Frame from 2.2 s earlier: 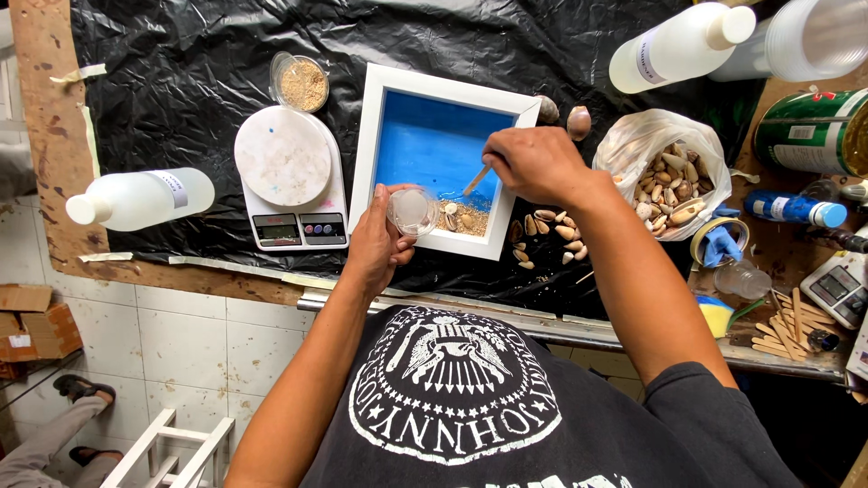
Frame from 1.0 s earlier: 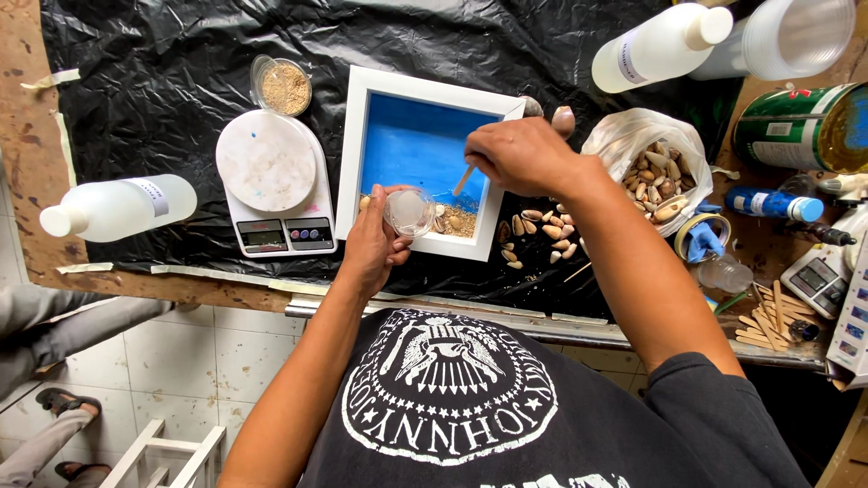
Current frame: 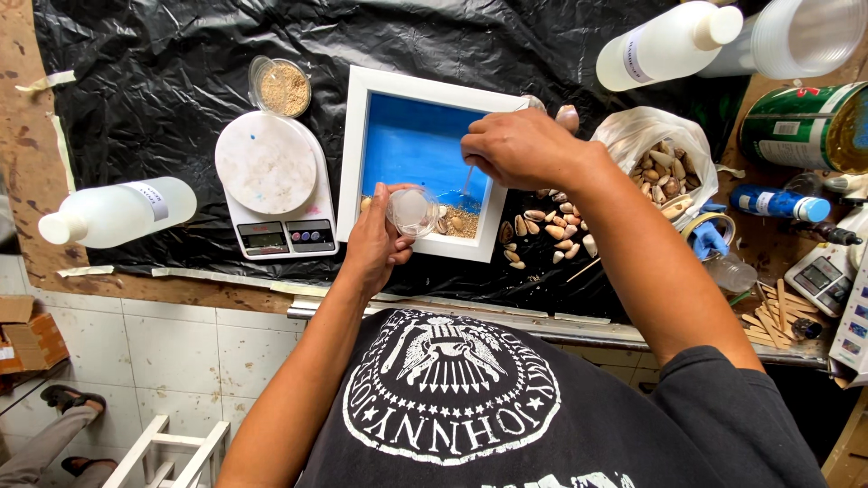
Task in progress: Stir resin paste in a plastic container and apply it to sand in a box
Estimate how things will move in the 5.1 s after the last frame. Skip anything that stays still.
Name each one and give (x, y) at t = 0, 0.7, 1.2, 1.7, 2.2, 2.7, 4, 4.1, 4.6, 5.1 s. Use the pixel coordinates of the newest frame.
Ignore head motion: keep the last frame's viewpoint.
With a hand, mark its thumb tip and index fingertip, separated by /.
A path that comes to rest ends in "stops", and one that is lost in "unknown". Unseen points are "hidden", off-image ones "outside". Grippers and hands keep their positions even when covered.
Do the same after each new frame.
small clear plastic cup: (412, 213) (402, 208) (402, 209) (403, 210) (405, 210) (404, 211) (385, 203) (382, 203) (376, 210) (370, 210)
wooden stir stick: (468, 179) (469, 175) (458, 175) (467, 172) (466, 178) (476, 177) (474, 172) (461, 176) (420, 183) (411, 183)
left hand: (379, 182)/(416, 188) (369, 179)/(408, 183) (369, 181)/(408, 184) (371, 179)/(410, 183) (373, 180)/(413, 185) (373, 182)/(411, 186) (349, 173)/(391, 175) (348, 174)/(391, 176) (338, 181)/(382, 182) (333, 183)/(375, 183)
right hand: (475, 162)/(481, 162) (472, 159)/(481, 159) (462, 161)/(467, 162) (477, 153)/(481, 153) (469, 164)/(476, 168) (476, 165)/(485, 165) (480, 156)/(486, 158) (466, 161)/(472, 163) (426, 160)/(433, 167) (417, 159)/(422, 168)

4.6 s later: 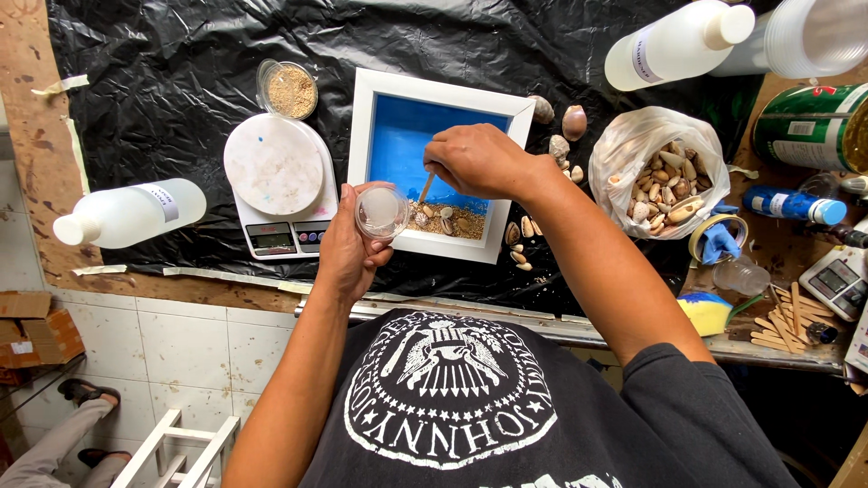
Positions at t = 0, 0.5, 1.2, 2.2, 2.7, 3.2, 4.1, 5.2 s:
small clear plastic cup: (382, 211) (377, 212) (353, 216) (346, 217) stops
wooden stir stick: (427, 184) (417, 184) (401, 180) (384, 177) stops
left hand: (345, 184)/(389, 184) (340, 185)/(382, 184) (311, 188)/(360, 184) (305, 192)/(355, 187) (306, 191)/(355, 188) (304, 193)/(354, 188) stops
right hand: (433, 162)/(440, 169) (424, 161)/(429, 170) (411, 154)/(415, 166) (393, 152)/(400, 166) (395, 159)/(391, 165) (395, 166)/(387, 168) (396, 169)/(390, 169) (402, 165)/(396, 166)

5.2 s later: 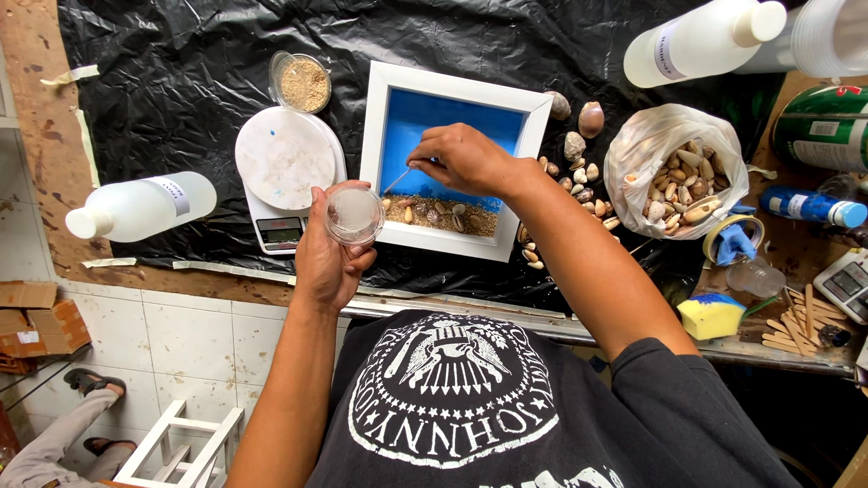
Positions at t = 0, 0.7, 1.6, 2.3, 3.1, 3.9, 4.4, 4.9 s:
wooden stir stick: (397, 179) (396, 179) (402, 181) (410, 187) (418, 187) (425, 185) (438, 184) (450, 186)
left hand: (313, 188)/(365, 185) (315, 188)/(366, 185) (318, 189)/(369, 185) (318, 187)/(371, 186) (319, 165)/(373, 173) stops
right hand: (415, 161)/(409, 162) (414, 165)/(409, 165) (422, 169)/(417, 171) (429, 175)/(425, 176) (438, 176)/(434, 176) (445, 171)/(440, 173) (459, 171)/(453, 170) (474, 169)/(468, 172)

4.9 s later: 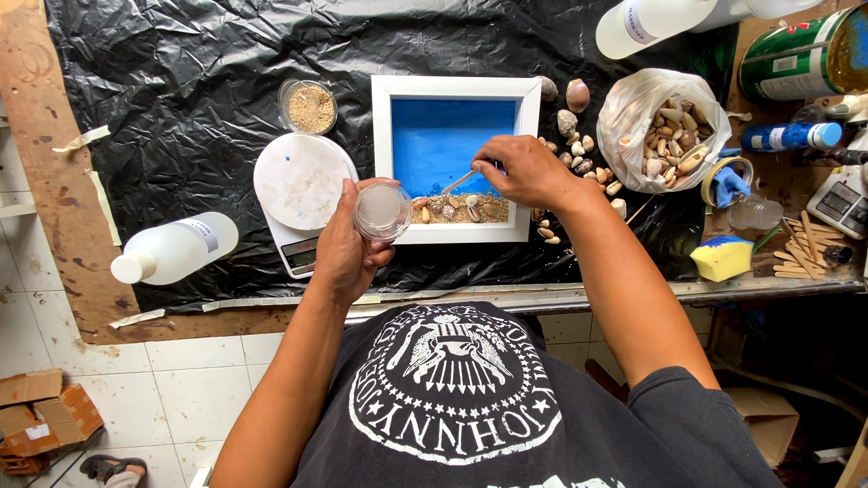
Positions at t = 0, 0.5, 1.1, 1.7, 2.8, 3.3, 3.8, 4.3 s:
wooden stir stick: (458, 182) (451, 180) (471, 175) (470, 180) (449, 184) (451, 178) (451, 179) (481, 154)
left hand: (346, 180)/(394, 180) (346, 177)/(394, 179) (354, 176)/(401, 179) (354, 176)/(400, 179) (345, 176)/(391, 178) (345, 175)/(392, 177) (342, 177)/(389, 179) (363, 172)/(404, 174)
right hand: (479, 161)/(472, 166) (471, 162)/(468, 166) (490, 156)/(487, 161) (488, 157)/(484, 167) (465, 163)/(467, 172) (469, 153)/(467, 165) (468, 154)/(467, 162) (515, 134)/(507, 141)

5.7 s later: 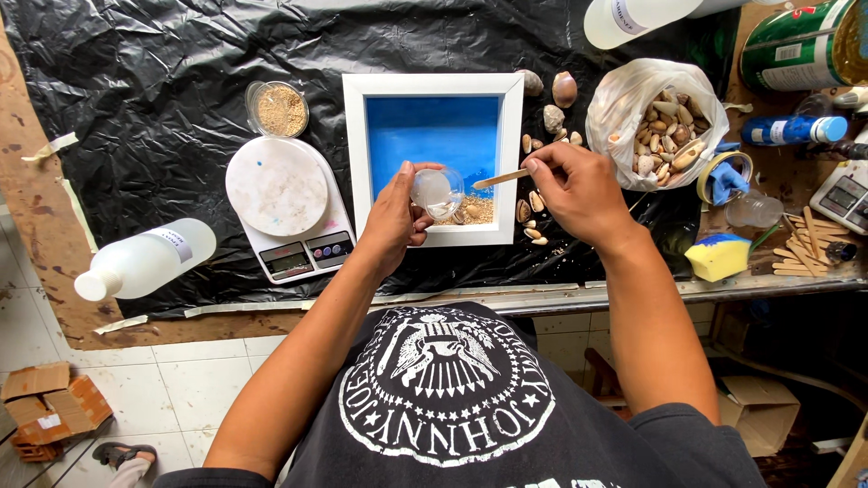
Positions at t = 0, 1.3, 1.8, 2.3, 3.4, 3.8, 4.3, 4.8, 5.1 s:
small clear plastic cup: (437, 191) (394, 225) (401, 223) stops
wooden stir stick: (502, 178) (479, 165) (478, 162) (483, 163) (487, 152) (490, 157) (489, 162) stops
left hand: (408, 162)/(440, 167) (359, 192)/(403, 193) (365, 192)/(410, 194) stops
right hand: (533, 164)/(529, 163) (481, 143)/(483, 147) (481, 148)/(490, 148) (481, 141)/(489, 143) (487, 127)/(492, 132) (486, 134)/(493, 139) (486, 141)/(489, 144) (479, 147)/(481, 149) (483, 142)/(488, 145)

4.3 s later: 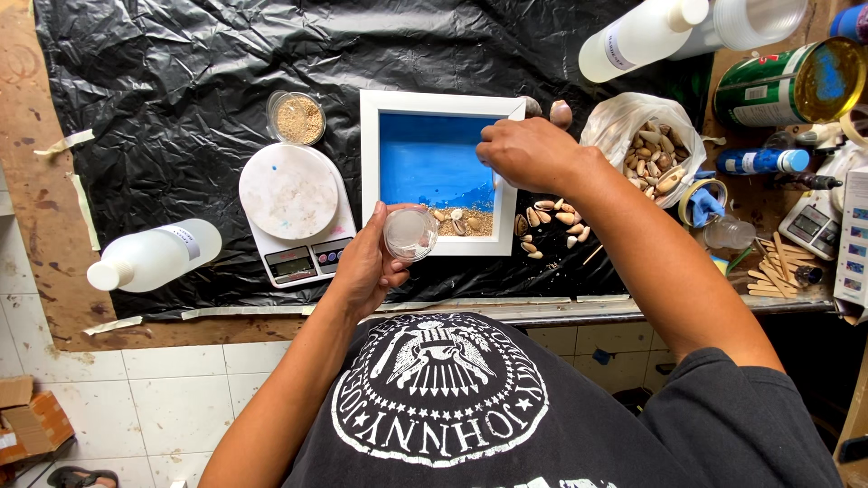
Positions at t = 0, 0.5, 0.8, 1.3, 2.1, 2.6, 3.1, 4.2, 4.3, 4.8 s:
small clear plastic cup: (410, 233) (412, 235) (412, 234) (412, 235) (410, 232) (401, 228) (402, 227) (401, 228) (400, 228) (392, 221)
left hand: (382, 200)/(420, 205) (386, 200)/(424, 205) (384, 201)/(423, 205) (385, 201)/(422, 205) (384, 198)/(421, 203) (373, 195)/(411, 198) (373, 195)/(412, 198) (372, 196)/(410, 199) (371, 196)/(408, 199) (361, 192)/(401, 194)
right hand: (492, 159)/(494, 163) (487, 164)/(487, 166) (490, 160)/(494, 163) (494, 159)/(494, 159) (488, 165)/(493, 165) (490, 168)/(492, 170) (496, 169)/(496, 167) (494, 171)/(501, 171) (495, 164)/(500, 167) (503, 170)/(511, 171)

